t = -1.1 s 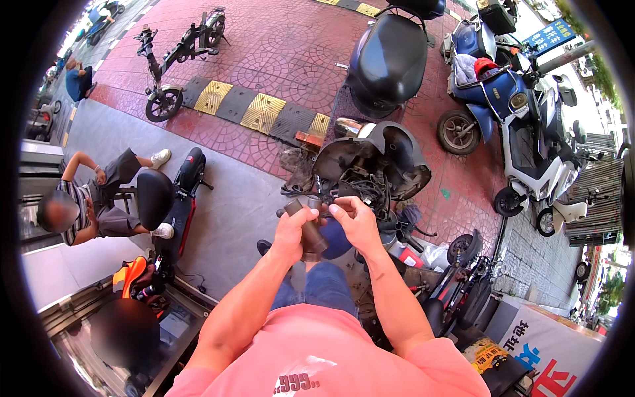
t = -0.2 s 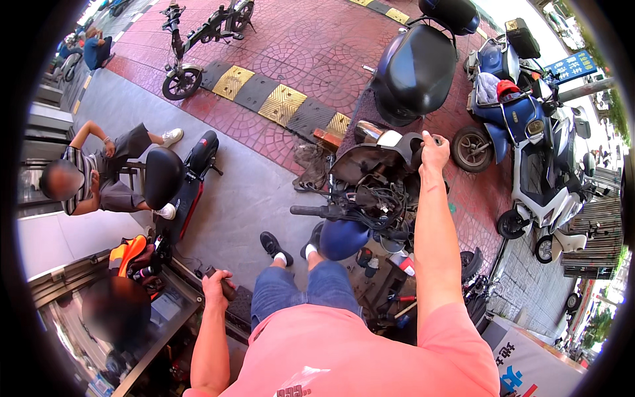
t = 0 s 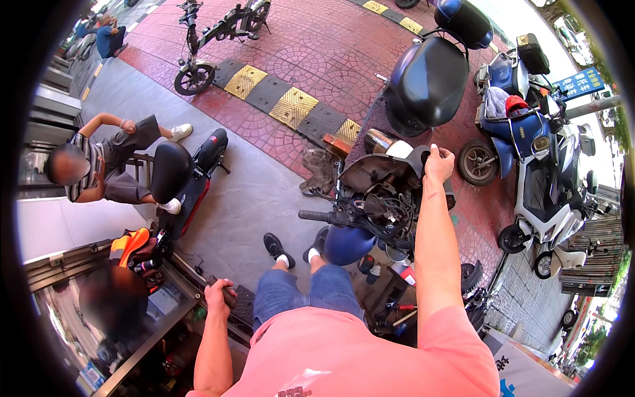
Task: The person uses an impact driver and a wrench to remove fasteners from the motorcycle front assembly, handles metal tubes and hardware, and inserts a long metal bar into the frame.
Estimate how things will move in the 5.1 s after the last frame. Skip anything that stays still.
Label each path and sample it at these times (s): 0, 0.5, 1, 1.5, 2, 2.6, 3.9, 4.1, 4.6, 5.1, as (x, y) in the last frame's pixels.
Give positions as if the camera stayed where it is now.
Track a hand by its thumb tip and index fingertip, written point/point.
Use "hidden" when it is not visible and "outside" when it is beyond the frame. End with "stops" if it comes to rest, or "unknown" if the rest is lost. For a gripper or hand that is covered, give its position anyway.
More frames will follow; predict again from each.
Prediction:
short brown metal tube: (222, 292) (239, 277) (227, 273) (208, 264) (189, 238) (209, 230) (271, 356) (274, 355) (264, 335) (253, 334)
cordless impact driver: (373, 273) (373, 273) (373, 273) (373, 273) (373, 273) (387, 302) (470, 186) (470, 160) (468, 158) (464, 155)
left hand: (226, 280)/(226, 281) (247, 267)/(246, 270) (238, 262)/(234, 268) (222, 258)/(218, 260) (201, 247)/(199, 243) (219, 234)/(213, 235) (269, 342)/(269, 347) (274, 340)/(274, 344) (269, 325)/(268, 331) (257, 321)/(256, 326)
right hand: (434, 144)/(440, 150) (433, 144)/(434, 153) (430, 150)/(432, 158) (385, 258)/(390, 256) (359, 281)/(371, 289) (377, 315)/(395, 313) (457, 168)/(462, 174) (457, 159)/(463, 159) (463, 158)/(470, 150) (459, 161)/(476, 144)

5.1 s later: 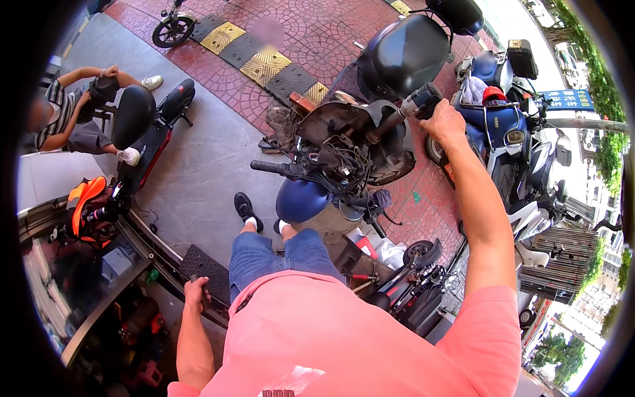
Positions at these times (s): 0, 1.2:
short brown metal tube: (201, 292) (197, 274)
left hand: (205, 277)/(204, 283) (203, 260)/(201, 266)

